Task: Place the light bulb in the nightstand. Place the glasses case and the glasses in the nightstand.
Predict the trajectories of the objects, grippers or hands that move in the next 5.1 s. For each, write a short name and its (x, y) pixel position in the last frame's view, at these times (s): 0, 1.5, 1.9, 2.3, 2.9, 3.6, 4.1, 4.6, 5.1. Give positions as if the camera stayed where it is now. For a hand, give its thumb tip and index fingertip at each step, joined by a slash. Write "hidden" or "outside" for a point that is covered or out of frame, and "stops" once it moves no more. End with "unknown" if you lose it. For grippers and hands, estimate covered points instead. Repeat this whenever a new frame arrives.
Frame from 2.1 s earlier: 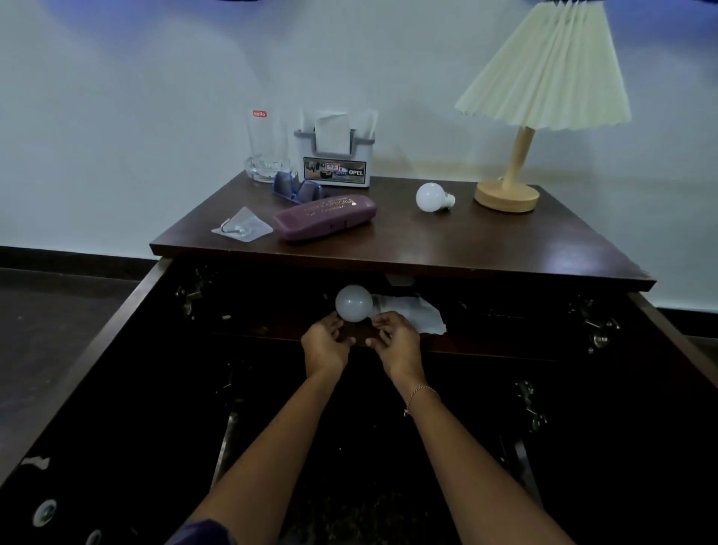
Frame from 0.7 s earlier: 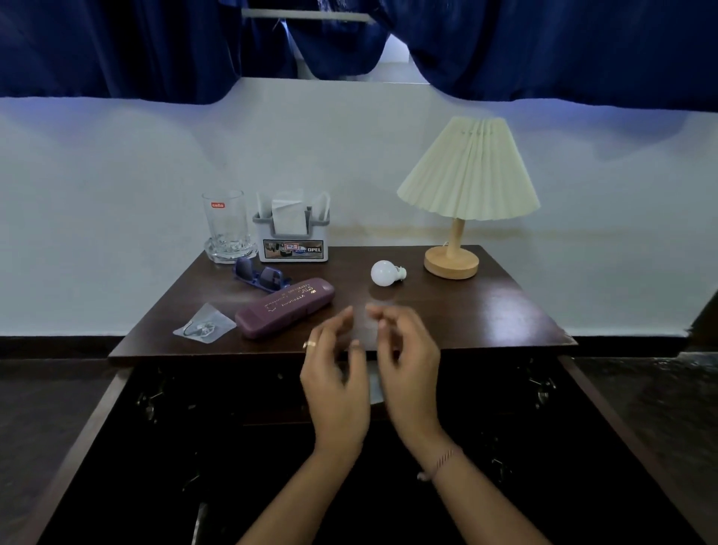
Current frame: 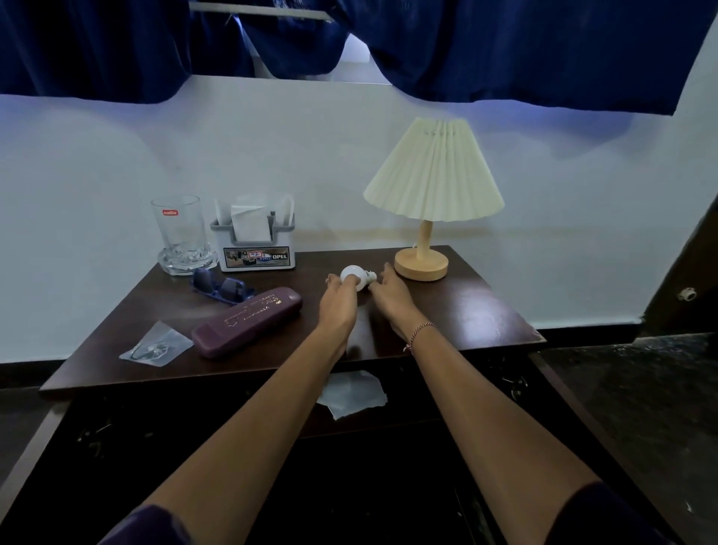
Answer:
small white light bulb: (356, 278) (412, 402) (398, 400) (387, 384) stops
clear plastic adhesive hook: (157, 346) (157, 346) (157, 346) (157, 346) (157, 346) (157, 346) (136, 351) (105, 391) (161, 489)
left hand: (355, 280)/(341, 276) (403, 411)/(394, 400) (388, 404)/(383, 396) (387, 391)/(385, 388) (371, 407)/(377, 392) (107, 366)/(133, 357) (108, 349)/(121, 347) (36, 392)/(72, 382) (122, 479)/(150, 472)
right hand: (371, 286)/(387, 267) (431, 402)/(434, 387) (416, 404)/(413, 392) (403, 399)/(402, 380) (412, 412)/(403, 387) (165, 318)/(137, 290) (163, 328)/(159, 323) (134, 341)/(119, 341) (211, 438)/(190, 431)

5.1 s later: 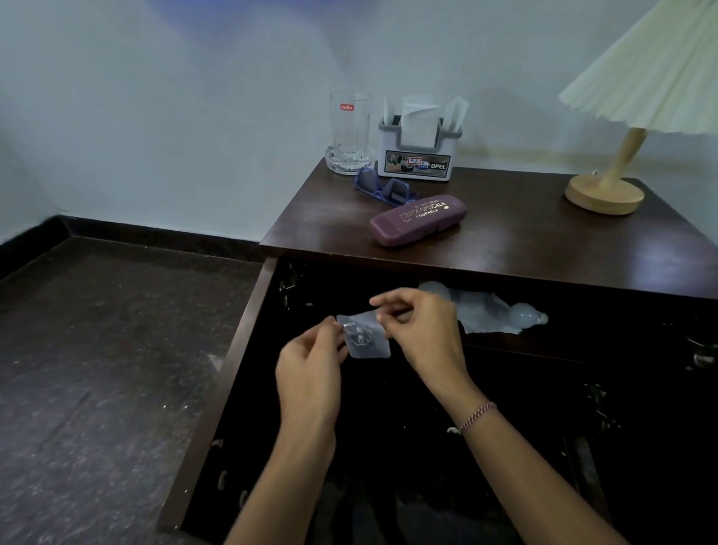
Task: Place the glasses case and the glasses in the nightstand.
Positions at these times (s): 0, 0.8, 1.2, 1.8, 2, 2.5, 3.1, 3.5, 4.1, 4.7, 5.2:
clear plastic adhesive hook: (363, 335) (377, 308) stops
maroon glasses case: (417, 220) (417, 220) (417, 220) (417, 218) (414, 220) (429, 229) (440, 227) (462, 232) (459, 238) (465, 232) (465, 222)
blue sunglasses: (384, 188) (384, 188) (384, 188) (384, 188) (384, 188) (384, 188) (384, 188) (384, 188) (384, 185) (399, 137) (455, 228)
left hand: (334, 320)/(364, 318) (356, 292)/(363, 299) (369, 296)/(370, 280) (416, 240)/(384, 197) (413, 239)/(380, 197) (426, 250)/(406, 210) (433, 243)/(423, 215) (430, 258)/(424, 202) (430, 257)/(425, 211) stops
right hand: (385, 312)/(371, 302) (393, 311)/(391, 297) (398, 303)/(386, 284) (449, 209)/(436, 179) (432, 226)/(426, 190) (446, 245)/(440, 205) (458, 231)/(454, 210) (472, 197)/(468, 193) (399, 185)/(414, 204) (442, 150)/(425, 149) (503, 236)/(486, 221)

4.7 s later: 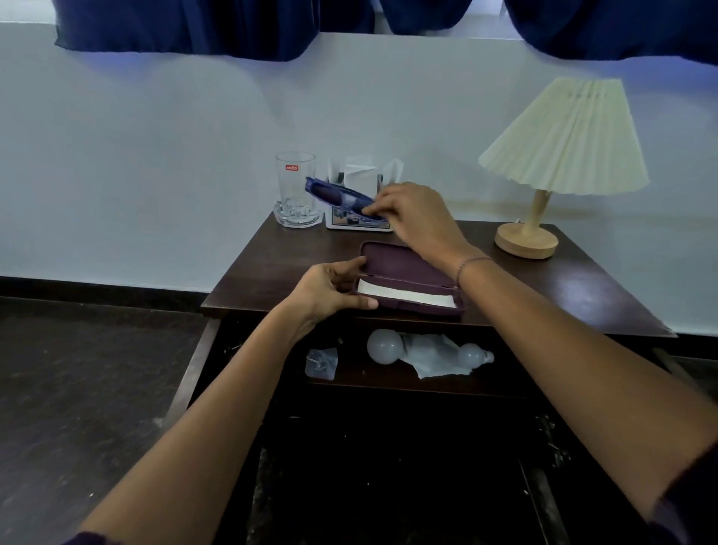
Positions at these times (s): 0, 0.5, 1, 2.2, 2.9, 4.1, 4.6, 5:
maroon glasses case: (408, 282) (408, 273) (409, 272) (409, 277) (397, 360) (336, 357) stops
blue sunglasses: (341, 197) (397, 280) (406, 284) hidden hidden hidden hidden hidden
left hand: (373, 309)/(364, 263) (374, 307)/(365, 263) (378, 307)/(369, 259) (380, 294)/(379, 264) (364, 392)/(358, 356) (312, 383)/(313, 361) (302, 366)/(294, 342) (253, 429)/(242, 378)
right hand: (380, 210)/(365, 208) (441, 287)/(424, 274) (427, 300)/(431, 275) (431, 303)/(437, 265) (430, 387)/(438, 352) (377, 390)/(361, 362) (377, 390)/(358, 355) (490, 384)/(475, 348)

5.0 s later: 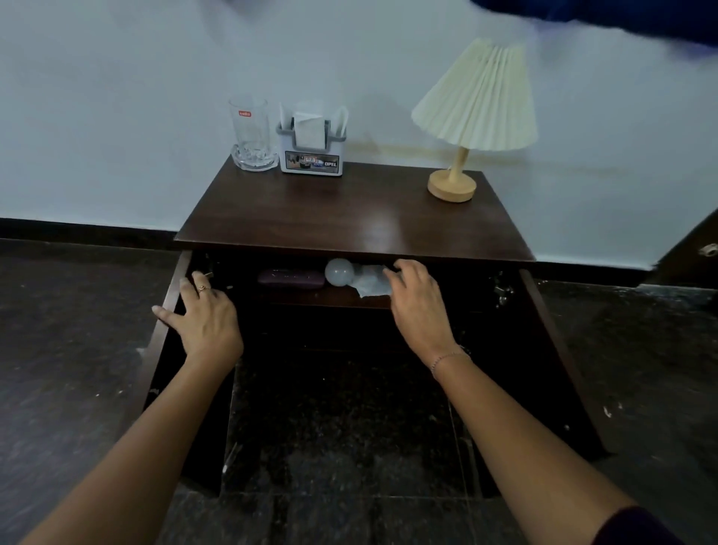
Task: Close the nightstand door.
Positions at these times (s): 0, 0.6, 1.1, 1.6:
left dark wooden nightstand door: (179, 371) (229, 350) (247, 322) (271, 293)
right dark wooden nightstand door: (533, 376) (528, 383) (482, 369) (450, 338)
left hand: (223, 329)/(211, 293) (230, 332)/(216, 306) (280, 333)/(249, 335) (332, 300)/(314, 325)
right hand: (398, 292)/(390, 267) (535, 332)/(533, 314) (501, 319)/(511, 333) (433, 322)/(427, 349)

